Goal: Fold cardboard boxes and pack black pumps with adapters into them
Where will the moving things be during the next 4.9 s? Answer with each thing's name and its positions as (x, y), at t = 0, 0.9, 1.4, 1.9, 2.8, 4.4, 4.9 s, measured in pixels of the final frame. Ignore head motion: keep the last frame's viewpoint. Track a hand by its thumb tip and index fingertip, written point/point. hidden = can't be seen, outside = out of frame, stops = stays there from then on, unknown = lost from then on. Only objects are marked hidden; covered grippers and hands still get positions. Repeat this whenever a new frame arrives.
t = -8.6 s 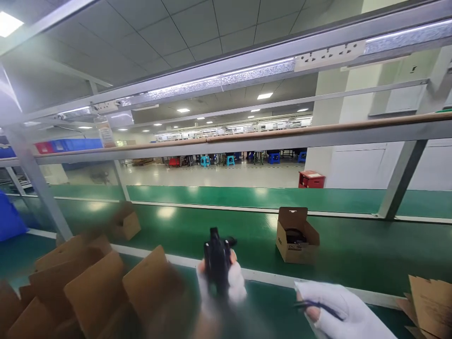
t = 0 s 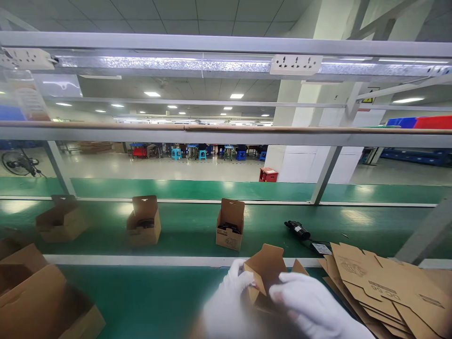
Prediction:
open brown cardboard box: (268, 281) (269, 306) (265, 313) (233, 278) (200, 279) (212, 298) (212, 300)
black pump with adapter: (297, 230) (297, 230) (297, 230) (297, 230) (239, 227) hidden hidden
left hand: outside/(263, 289) (271, 318)/(264, 307) (268, 326)/(262, 292) unknown

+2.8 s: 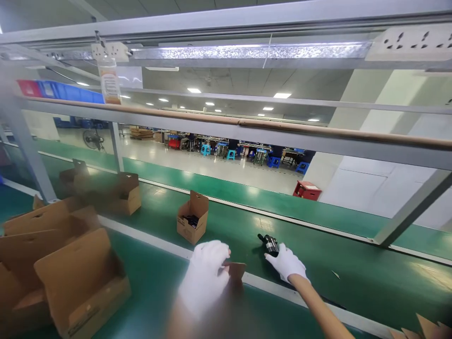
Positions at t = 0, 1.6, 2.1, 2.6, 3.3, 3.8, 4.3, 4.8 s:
open brown cardboard box: (227, 297) (240, 326) (239, 328) outside stops
black pump with adapter: (270, 246) hidden hidden outside (212, 333) (234, 320) outside outside
left hand: (221, 267)/(230, 255) (256, 279)/(239, 287) (255, 279)/(242, 278) outside/(289, 323) (197, 310)/(217, 280) (220, 301)/(229, 277) outside/(268, 299) outside/(282, 321)

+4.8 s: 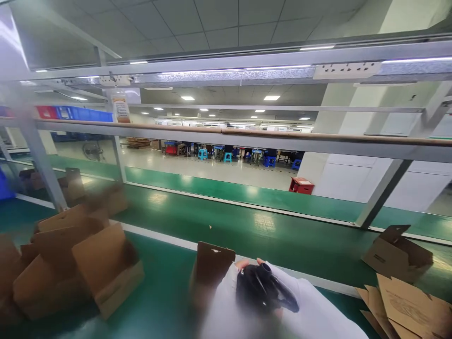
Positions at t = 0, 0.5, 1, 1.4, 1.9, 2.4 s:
open brown cardboard box: (212, 275) (216, 273) (228, 277) (225, 279) (226, 281) (226, 283)
black pump with adapter: (258, 288) (216, 274) (222, 288) (227, 300) (238, 305) (242, 303)
left hand: (273, 323)/(258, 269) (199, 289)/(196, 267) (207, 294)/(204, 268) (208, 299)/(202, 272) (242, 326)/(237, 278) (237, 330)/(233, 296)
right hand: (273, 312)/(249, 267) (224, 279)/(215, 265) (219, 305)/(215, 301) (244, 322)/(244, 315) unknown

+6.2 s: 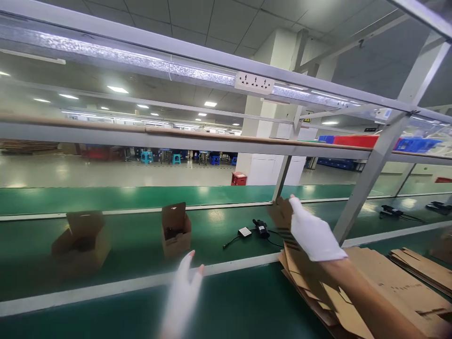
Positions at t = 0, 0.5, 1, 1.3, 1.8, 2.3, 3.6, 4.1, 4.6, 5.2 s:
open brown cardboard box: (284, 218) (213, 274) (195, 285) (196, 274) (210, 286) (220, 302) hidden hidden (263, 270) (274, 297)
black pump with adapter: (261, 228) (261, 228) (261, 228) (261, 228) (261, 228) (261, 228) (261, 228) (181, 234) (165, 217) (155, 234)
left hand: (200, 264)/(193, 252) (209, 322)/(218, 284) (198, 290)/(200, 244) (202, 287)/(200, 248) (222, 330)/(217, 267) (225, 312)/(223, 273) (190, 258)/(198, 262) (186, 234)/(181, 233) (165, 218)/(170, 216) (133, 237)/(169, 216)
right hand: (294, 220)/(288, 206) (238, 229)/(236, 217) (249, 242)/(244, 221) (226, 269)/(224, 242) (227, 318)/(228, 309) (239, 284)/(224, 269) unknown

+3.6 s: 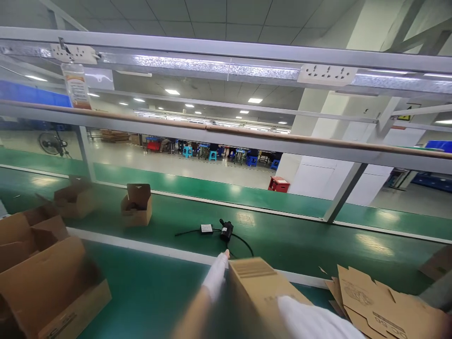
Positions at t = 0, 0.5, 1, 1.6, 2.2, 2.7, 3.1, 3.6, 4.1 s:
open brown cardboard box: hidden hidden (318, 286) (338, 313) (338, 313) (338, 313) (338, 313) (338, 313) (319, 310)
black pump with adapter: (226, 230) (216, 226) (208, 206) (212, 218) (193, 220) (187, 281) (210, 317) (310, 320) (301, 297)
left hand: (226, 250)/(232, 256) (221, 227)/(216, 225) (208, 207)/(212, 206) (201, 213)/(222, 205) (173, 209)/(205, 202) (184, 265)/(200, 267) outside/(226, 319) (287, 316)/(274, 288) (275, 303)/(271, 289)

